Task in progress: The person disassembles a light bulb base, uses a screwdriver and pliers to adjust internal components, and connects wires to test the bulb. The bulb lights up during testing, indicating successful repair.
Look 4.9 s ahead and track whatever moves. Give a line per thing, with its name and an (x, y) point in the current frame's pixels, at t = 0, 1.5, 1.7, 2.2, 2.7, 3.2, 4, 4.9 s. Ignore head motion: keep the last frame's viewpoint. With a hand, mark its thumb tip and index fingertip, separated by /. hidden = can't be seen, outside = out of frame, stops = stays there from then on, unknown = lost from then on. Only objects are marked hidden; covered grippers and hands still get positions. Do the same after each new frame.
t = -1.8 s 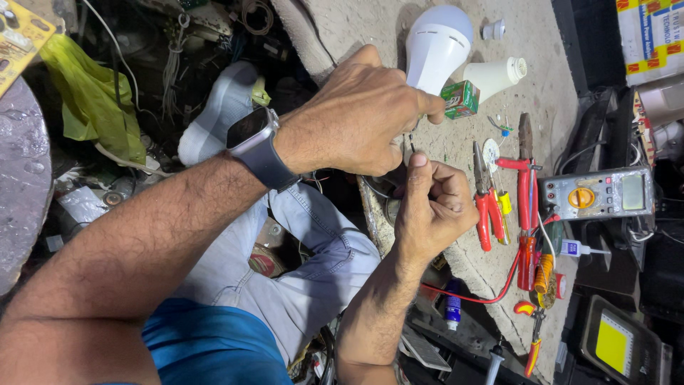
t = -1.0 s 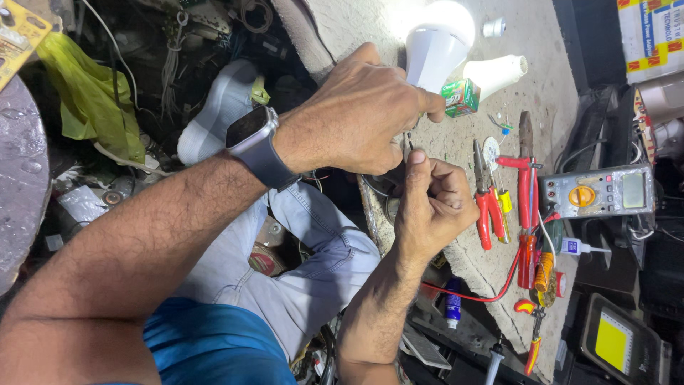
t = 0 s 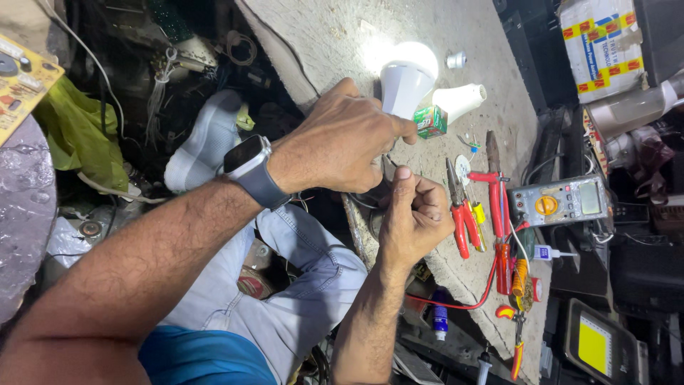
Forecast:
left hand: (367, 157)/(411, 143) (369, 162)/(413, 146) (371, 165)/(414, 146) (368, 163)/(412, 147) (378, 169)/(414, 148) (376, 170)/(412, 150) (369, 162)/(413, 145) (364, 168)/(410, 147)

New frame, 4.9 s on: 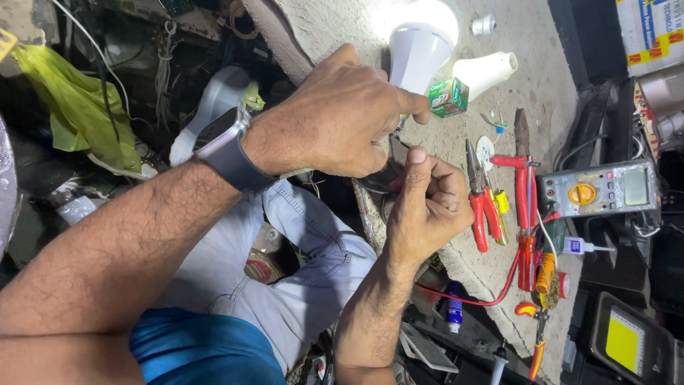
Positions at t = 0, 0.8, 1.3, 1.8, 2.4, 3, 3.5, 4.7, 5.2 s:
left hand: (370, 144)/(422, 119) (373, 141)/(425, 121) (374, 143)/(424, 122) (374, 140)/(426, 120) (392, 148)/(429, 121) stops

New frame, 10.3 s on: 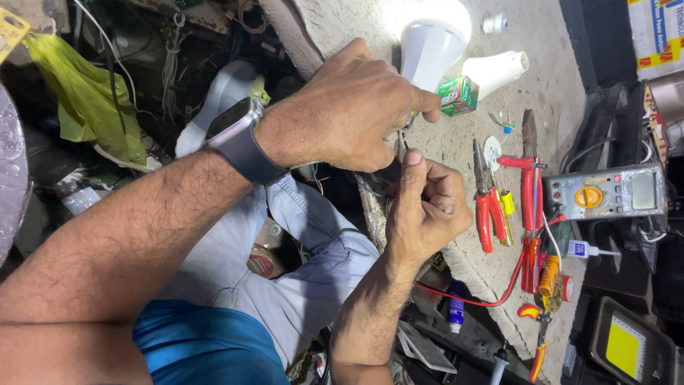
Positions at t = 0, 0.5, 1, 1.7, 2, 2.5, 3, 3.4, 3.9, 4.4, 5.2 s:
right hand: (417, 157)/(412, 168) (421, 154)/(417, 165) (421, 154)/(418, 165) (422, 153)/(418, 164) (422, 153)/(418, 164) (423, 154)/(419, 165) (425, 157)/(420, 166) (423, 156)/(420, 167) (425, 154)/(421, 165) (432, 157)/(429, 167) (426, 160)/(423, 169)

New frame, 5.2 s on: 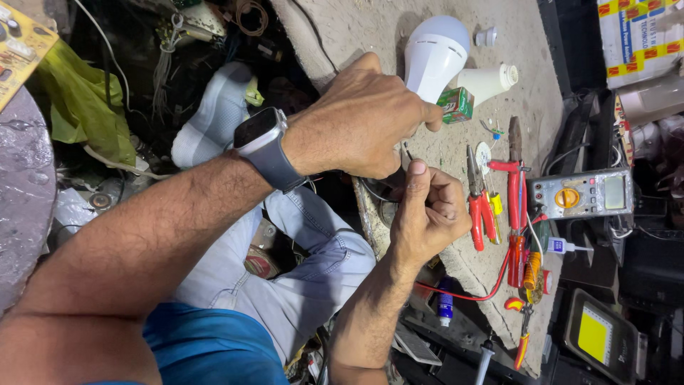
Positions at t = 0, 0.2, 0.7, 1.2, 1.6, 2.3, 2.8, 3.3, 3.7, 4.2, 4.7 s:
left hand: (390, 148)/(430, 129) (395, 152)/(431, 130) (398, 150)/(431, 128) (401, 152)/(433, 131) (403, 155)/(433, 130) (399, 153)/(434, 129) stops

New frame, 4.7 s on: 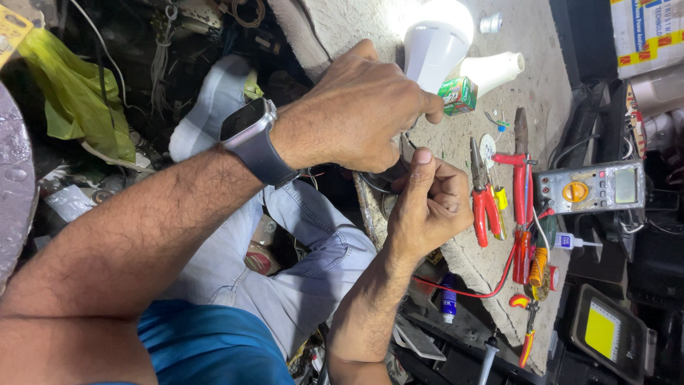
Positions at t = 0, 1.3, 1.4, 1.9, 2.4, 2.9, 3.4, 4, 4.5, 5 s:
black test wire: (413, 145) (406, 141) (407, 141) (408, 142) (410, 141) (409, 141) (408, 141) (412, 139) (407, 136) (411, 161)
left hand: (396, 142)/(433, 120) (383, 137)/(429, 116) (386, 140)/(428, 118) (386, 141)/(429, 119) (386, 138)/(428, 119) (382, 140)/(427, 119) (382, 140)/(427, 118) (383, 137)/(427, 119) (389, 141)/(429, 118) (380, 139)/(429, 117)
right hand: (425, 155)/(421, 166) (416, 152)/(411, 163) (418, 153)/(412, 164) (420, 151)/(414, 162) (425, 151)/(420, 161) (422, 151)/(417, 162) (421, 151)/(416, 161) (426, 149)/(421, 160) (417, 147)/(420, 154) (411, 172)/(421, 163)

